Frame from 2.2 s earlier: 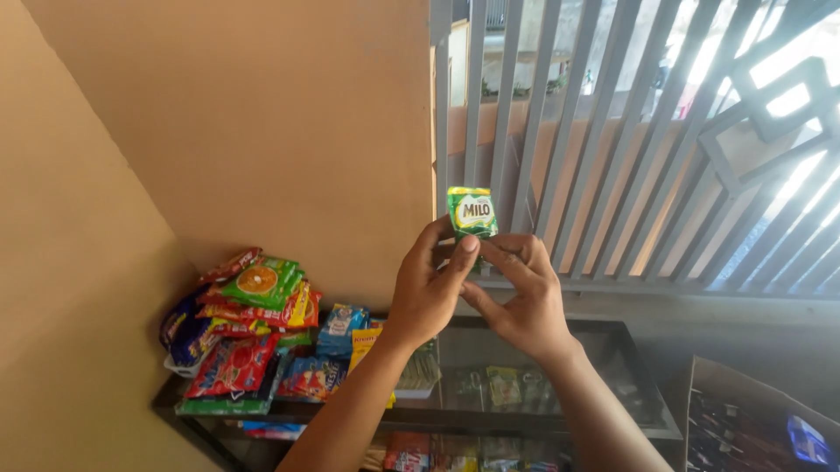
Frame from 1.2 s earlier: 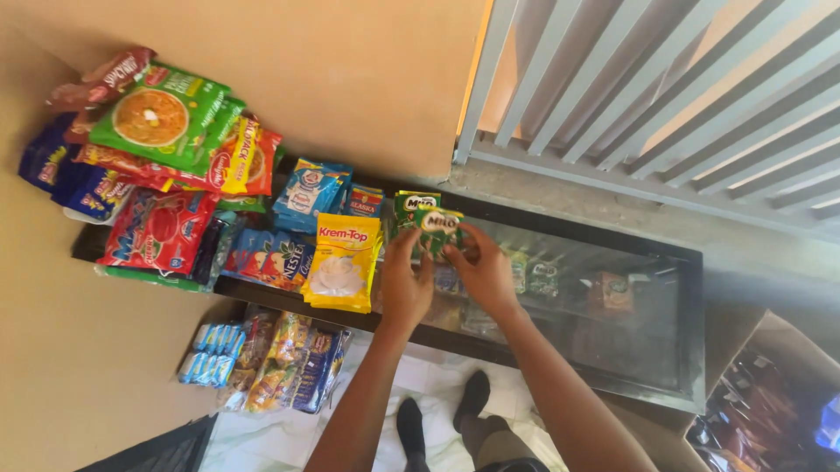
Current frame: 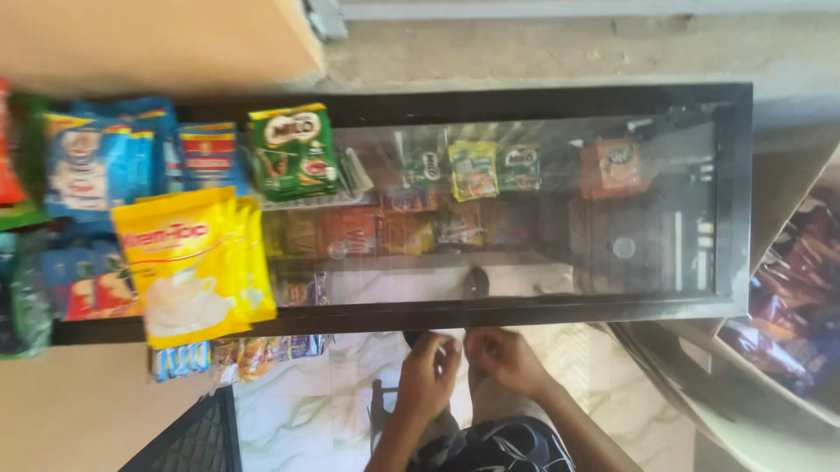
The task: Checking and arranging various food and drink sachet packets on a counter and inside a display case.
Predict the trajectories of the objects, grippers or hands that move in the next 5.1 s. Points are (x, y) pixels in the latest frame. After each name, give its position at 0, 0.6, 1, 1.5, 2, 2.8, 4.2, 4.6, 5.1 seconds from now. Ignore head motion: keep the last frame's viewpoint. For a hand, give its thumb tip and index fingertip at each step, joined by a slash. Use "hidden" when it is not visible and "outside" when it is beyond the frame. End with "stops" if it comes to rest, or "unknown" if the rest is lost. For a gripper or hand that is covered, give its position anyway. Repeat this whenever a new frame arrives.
green Milo sachet: (520, 167) (504, 192) (515, 206) (441, 347) (388, 366) hidden hidden (327, 229) (301, 141)
left hand: (458, 342)/(454, 339) (521, 214)/(506, 185) (527, 218)/(509, 196) (440, 338)/(435, 340) outside unknown
right hand: (477, 353)/(470, 345) (522, 209)/(537, 190) (527, 224)/(543, 210) (467, 359)/(467, 341) outside unknown

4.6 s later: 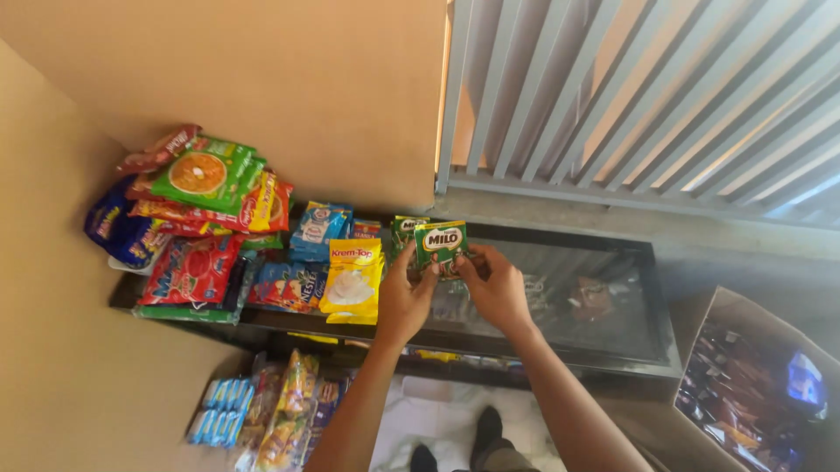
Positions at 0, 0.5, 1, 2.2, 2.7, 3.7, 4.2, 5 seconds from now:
green Milo sachet: (441, 249) (413, 233) (409, 230) stops
green Milo sachet: (529, 297) (529, 297) (529, 297) (516, 305) (498, 349) (529, 184) (639, 96) (633, 152)
left hand: (436, 267)/(417, 242) (413, 243)/(406, 225) (422, 244)/(408, 221) (528, 308)/(516, 287) (511, 320)/(507, 323) (558, 181)/(565, 187) outside/(782, 54) (718, 196)/(709, 179)
right hand: (460, 262)/(467, 250) (426, 235)/(430, 221) (429, 230)/(429, 218) (531, 300)/(537, 292) (531, 355)/(532, 345) (576, 250)/(579, 215) (709, 200)/(778, 153) (719, 251)/(780, 193)

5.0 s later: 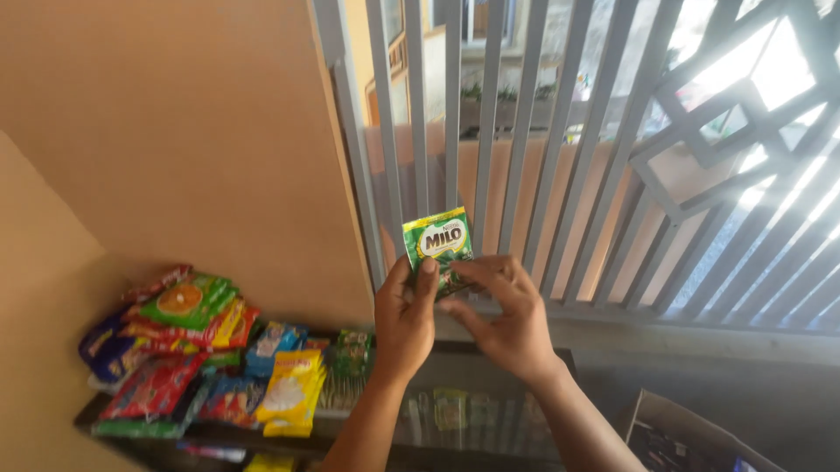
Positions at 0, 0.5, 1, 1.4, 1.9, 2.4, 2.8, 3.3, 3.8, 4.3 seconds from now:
green Milo sachet: (440, 249) (416, 351) (365, 349) (357, 326) stops
green Milo sachet: (467, 374) (467, 374) (467, 374) (467, 374) (467, 374) (467, 374) (467, 374) (465, 369) (455, 426) (395, 433)
left hand: (428, 265)/(443, 259) (404, 352)/(413, 353) (351, 351)/(341, 334) (345, 326)/(343, 317) (349, 326)/(345, 312) (413, 405)/(411, 413) (462, 418)/(460, 413) (468, 379)/(460, 369) (448, 427)/(440, 425) (383, 424)/(391, 434)
right hand: (448, 302)/(459, 262) (426, 357)/(428, 341) (373, 347)/(381, 332) (359, 318)/(368, 311) (360, 314)/(363, 307) (427, 432)/(422, 431) (475, 432)/(477, 426) (477, 389)/(482, 381) (478, 442)/(479, 435) (409, 440)/(412, 427)

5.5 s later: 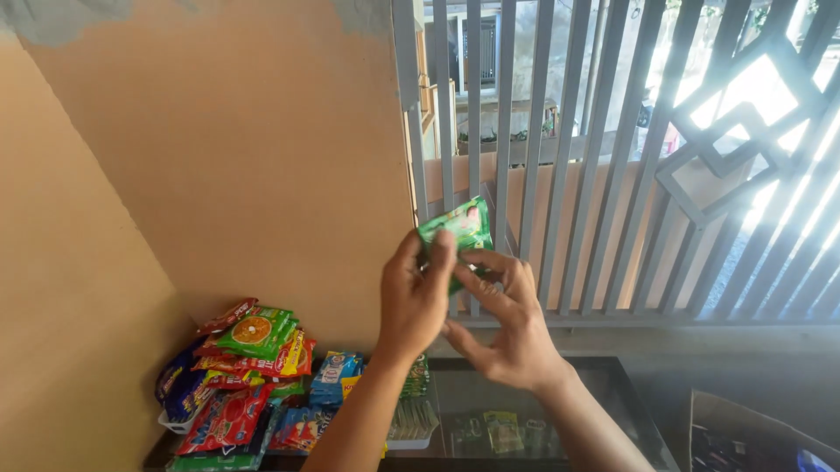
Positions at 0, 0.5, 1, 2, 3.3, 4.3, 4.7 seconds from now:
green Milo sachet: (458, 241) (476, 245) (453, 259) (409, 326) (405, 340) stops
green Milo sachet: (517, 380) (517, 380) (517, 380) (517, 380) (517, 380) (517, 418) (494, 446)
left hand: (446, 238)/(458, 235) (446, 225)/(460, 213) (445, 261)/(459, 257) (403, 329)/(399, 315) (503, 452)/(500, 448) (518, 424)/(507, 422) (491, 458)/(492, 465)
right hand: (454, 313)/(462, 260) (495, 278)/(497, 262) (463, 312)/(458, 285) (417, 325)/(425, 312) outside (531, 442)/(531, 438) (510, 461)/(508, 462)

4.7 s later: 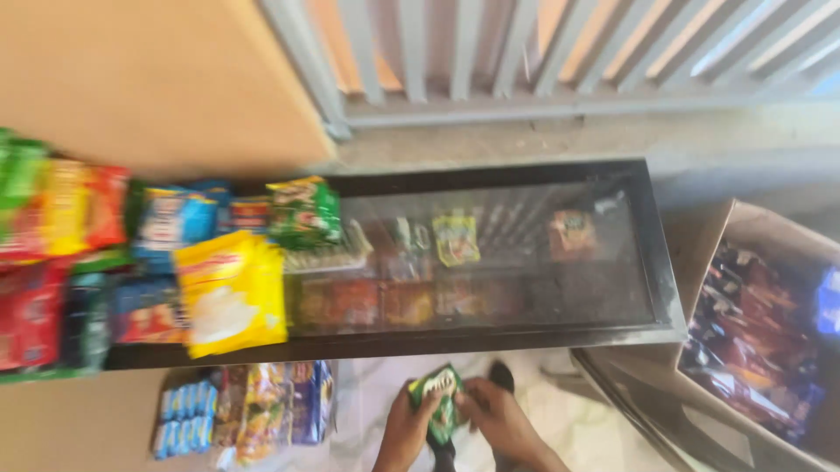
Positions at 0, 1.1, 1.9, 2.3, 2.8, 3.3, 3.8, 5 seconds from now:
green Milo sachet: (438, 400) hidden hidden (182, 419) (288, 248) (298, 211) (298, 218) (291, 223)

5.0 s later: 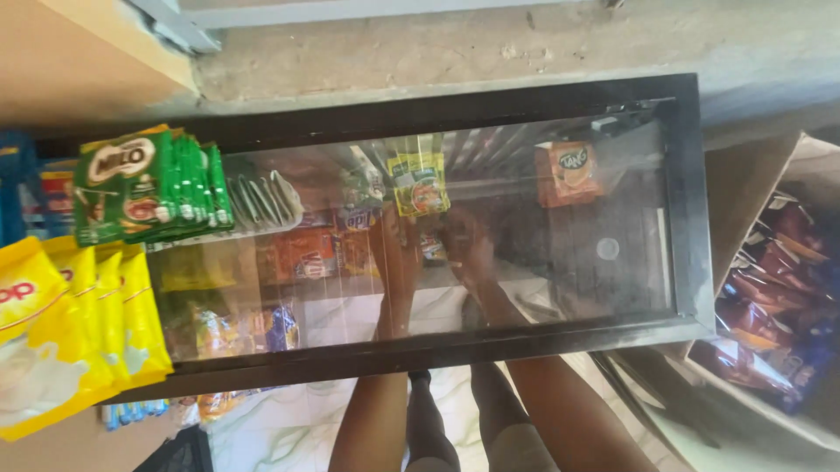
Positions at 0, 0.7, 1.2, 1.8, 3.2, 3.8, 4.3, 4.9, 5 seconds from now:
yellow Knorr Sinigang sachet: (420, 184) (410, 270) outside hidden hidden hidden (290, 333) (258, 315) (256, 313)
left hand: (412, 218)/(399, 204) (400, 298)/(389, 280) outside unknown
right hand: (441, 234)/(451, 214) (445, 304)/(447, 289) outside unknown

